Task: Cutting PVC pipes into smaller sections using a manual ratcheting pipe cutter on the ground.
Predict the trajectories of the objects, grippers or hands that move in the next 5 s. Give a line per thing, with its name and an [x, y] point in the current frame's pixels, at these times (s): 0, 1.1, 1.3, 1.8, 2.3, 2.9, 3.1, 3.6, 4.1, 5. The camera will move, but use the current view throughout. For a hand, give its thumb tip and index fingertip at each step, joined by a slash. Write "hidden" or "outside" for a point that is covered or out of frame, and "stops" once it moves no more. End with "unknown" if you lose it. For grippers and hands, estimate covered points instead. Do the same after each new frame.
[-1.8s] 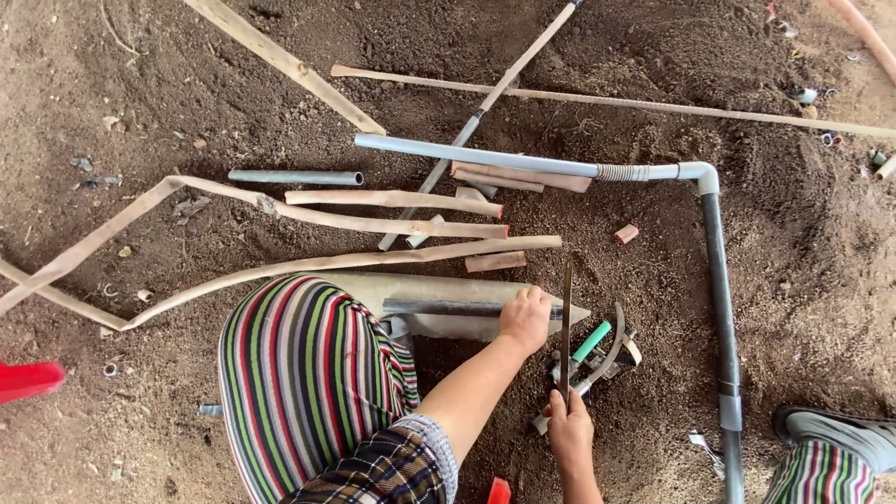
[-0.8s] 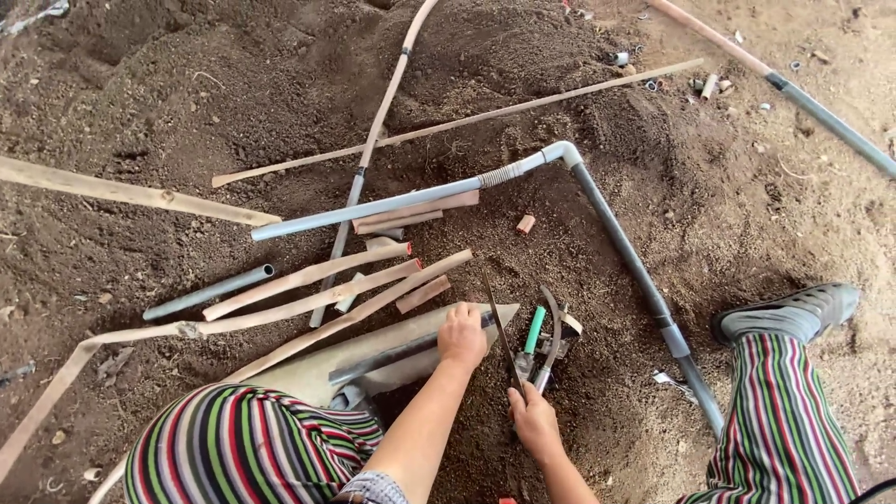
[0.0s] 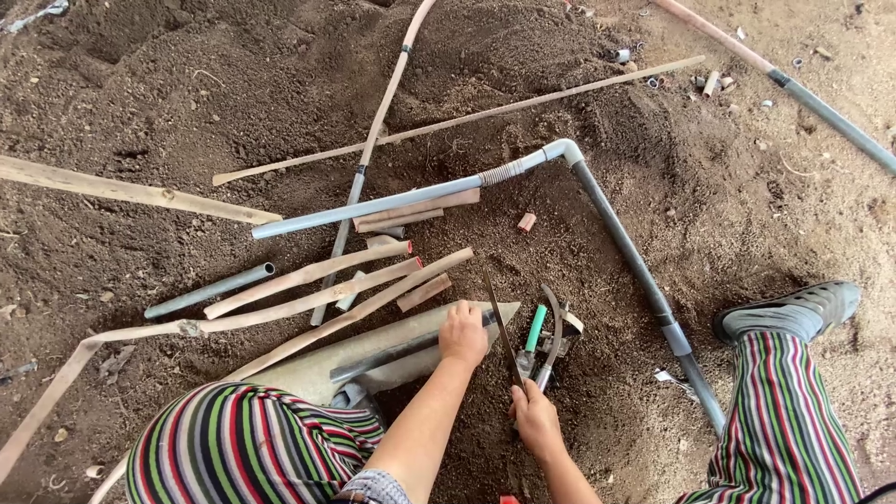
dark grey PVC pipe: [414, 346] [415, 344] [414, 345] [416, 352] [415, 355] [409, 350] [409, 347] [409, 348] [411, 347] [511, 368]
hacksaw blade: [503, 330] [501, 325] [501, 324] [503, 330] [498, 331] [501, 336] [512, 326] [513, 330] [517, 330] [547, 295]
left hand: [473, 327]/[475, 316] [473, 325]/[476, 315] [475, 326]/[475, 314] [486, 335]/[479, 321] [480, 332]/[474, 317] [482, 322]/[481, 319] [479, 313]/[473, 319] [488, 327]/[477, 316] [489, 327]/[477, 313] [502, 247]/[496, 257]
right hand: [515, 389]/[515, 385] [517, 389]/[514, 380] [518, 392]/[514, 382] [523, 396]/[527, 368] [523, 399]/[523, 366] [522, 397]/[522, 365] [528, 395]/[532, 364] [527, 397]/[531, 366] [529, 396]/[536, 366] [524, 383]/[517, 367]

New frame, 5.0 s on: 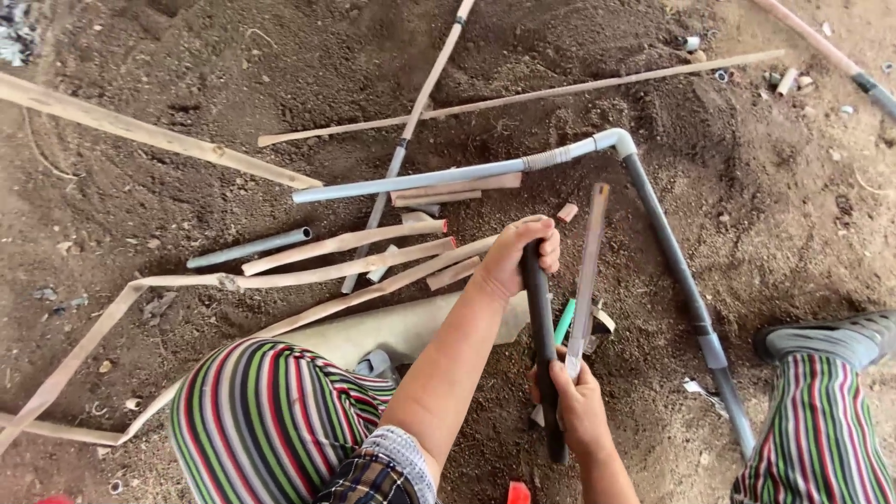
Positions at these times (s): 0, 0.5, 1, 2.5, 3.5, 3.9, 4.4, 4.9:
dark grey PVC pipe: [543, 350] [544, 323] [544, 342] [546, 316] [458, 325] [450, 325] [455, 325] [438, 319]
hacksaw blade: [587, 280] [580, 276] [576, 275] [567, 281] [570, 292] [566, 312] [564, 312] [563, 299]
left hand: [549, 225]/[541, 235] [547, 220]/[538, 231] [547, 224]/[540, 242] [556, 240]/[552, 244] [543, 299]/[525, 303] [519, 314]/[519, 296] [523, 313]/[524, 299] [515, 303]/[509, 295]
right hand: [553, 366]/[547, 349] [548, 363]/[553, 347] [552, 362]/[541, 358] [545, 362]/[550, 342] [567, 364]/[580, 334] [567, 377]/[575, 346] [562, 375]/[573, 354] [559, 364]/[570, 342]

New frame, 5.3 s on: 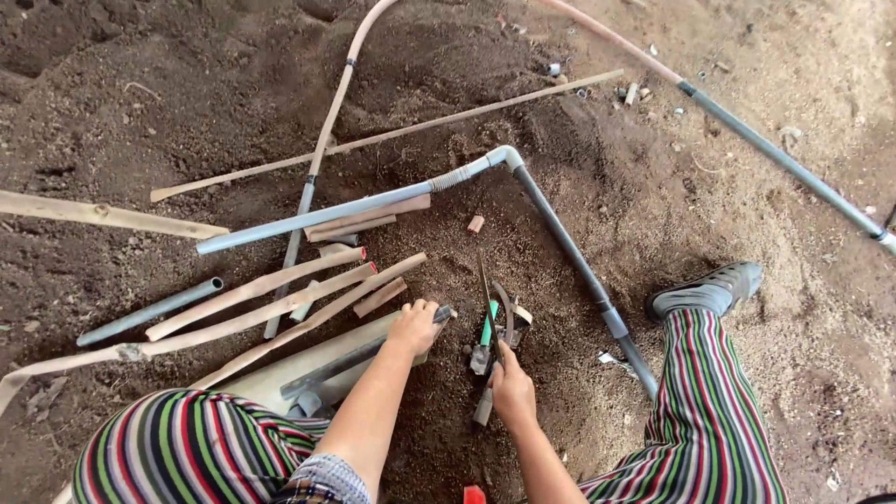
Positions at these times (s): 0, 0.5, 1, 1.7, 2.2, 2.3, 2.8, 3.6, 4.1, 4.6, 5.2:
dark grey PVC pipe: [367, 351] [385, 351] [391, 352] [393, 353] [396, 355] [394, 358] [393, 359] stops
hacksaw blade: [489, 308] [490, 310] [492, 319] [485, 319] [486, 330] [483, 343] [479, 348] [476, 350] [460, 327] [477, 351] [468, 343]
left hand: [441, 320]/[433, 313] [450, 331]/[448, 310] [454, 331]/[453, 314] [455, 329]/[452, 324] [459, 329]/[455, 324] [455, 329]/[452, 322] [442, 330]/[449, 329] stops
right hand: [496, 366]/[501, 342] [500, 373]/[503, 350] [503, 380]/[509, 358] [500, 380]/[506, 359] [507, 390]/[509, 371] [507, 397]/[511, 375] [511, 407]/[506, 371] [514, 414]/[500, 374] [503, 389]/[481, 349] [527, 425]/[506, 379] [516, 414]/[494, 367]

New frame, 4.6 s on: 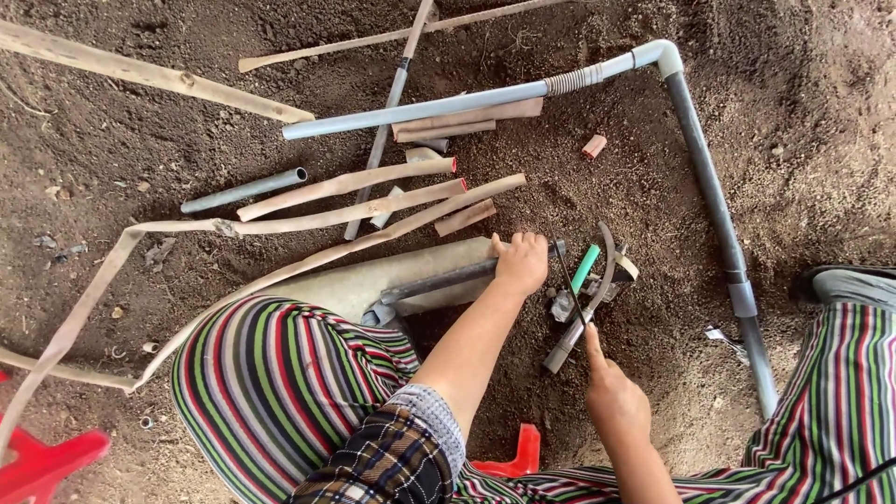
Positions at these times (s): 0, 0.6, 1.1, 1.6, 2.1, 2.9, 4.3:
dark grey PVC pipe: [473, 270] [468, 274] [462, 262] [454, 261] [453, 269] [474, 278] [466, 283]
hacksaw blade: [570, 287] [561, 276] [561, 271] [555, 270] [554, 275] [565, 269] [551, 260]
left hand: [532, 255]/[539, 251] [529, 257]/[534, 249] [526, 245]/[531, 236] [519, 242]/[524, 234] [517, 251]/[519, 243] [531, 258]/[535, 254] [524, 262]/[528, 256]
right hand: [608, 377]/[595, 324] [597, 362]/[585, 308] [590, 344]/[584, 303] [581, 343]/[578, 301] [580, 351]/[572, 306] [594, 343]/[577, 293] [582, 325]/[565, 282]

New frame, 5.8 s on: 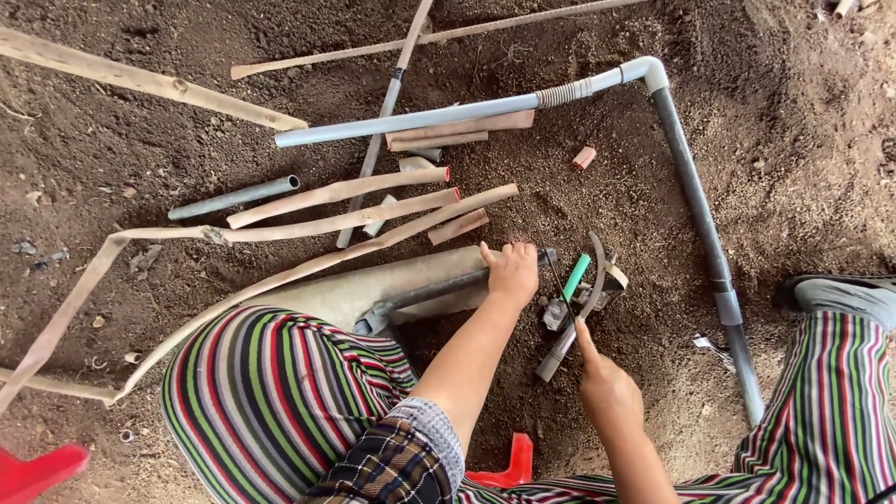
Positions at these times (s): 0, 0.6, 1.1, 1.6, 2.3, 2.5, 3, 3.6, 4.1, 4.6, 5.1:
hacksaw blade: [560, 287] [563, 290] [564, 288] [549, 255] [553, 266] [570, 291] [568, 286] [568, 286] [602, 269] [578, 273] [680, 242]
left hand: [526, 264]/[528, 258] [524, 263]/[527, 260] [522, 266]/[526, 260] [521, 258]/[524, 254] [531, 261]/[525, 253] [526, 254]/[528, 254] [526, 262]/[527, 258] [527, 259]/[528, 253] [527, 253]/[527, 247] [528, 255]/[525, 239] [542, 253]/[530, 240]
right hand: [594, 364]/[584, 318] [597, 369]/[590, 323] [598, 370]/[588, 322] [581, 324]/[564, 281] [581, 343]/[574, 293] [609, 376]/[601, 331] [602, 362]/[597, 319] [603, 364]/[601, 321] [608, 346]/[624, 311] [592, 343]/[599, 307] [640, 327]/[679, 295]

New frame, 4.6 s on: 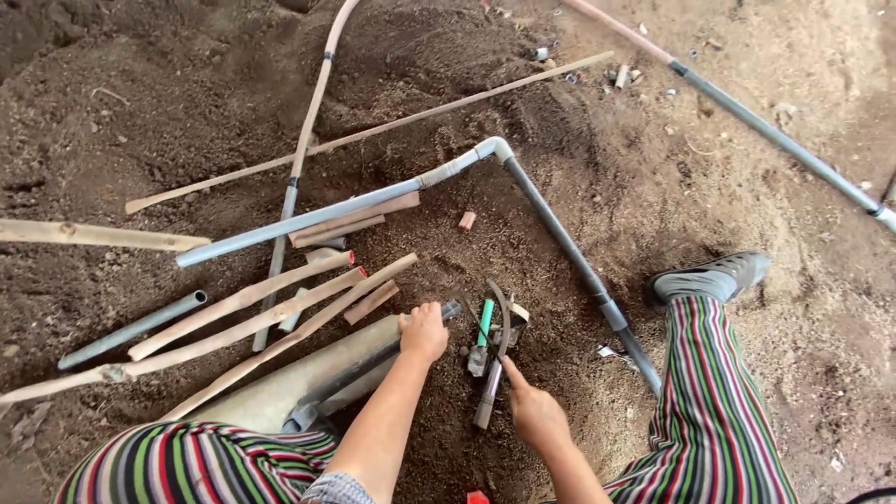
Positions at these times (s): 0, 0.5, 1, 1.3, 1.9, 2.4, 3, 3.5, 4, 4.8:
hacksaw blade: [483, 329] [548, 281] [558, 289] [500, 328] stops
left hand: [440, 326]/[435, 312] [452, 320]/[439, 312] [455, 324]/[441, 314] [454, 326]/[442, 313] [456, 326]/[444, 310] [459, 328]/[447, 311] [462, 316]/[450, 310] [462, 326]/[450, 309] [460, 326]/[451, 308] [459, 316]/[449, 310]
right hand: [511, 389]/[509, 354] [541, 360]/[562, 324] [555, 357]/[561, 328] [519, 378]/[522, 354] stops

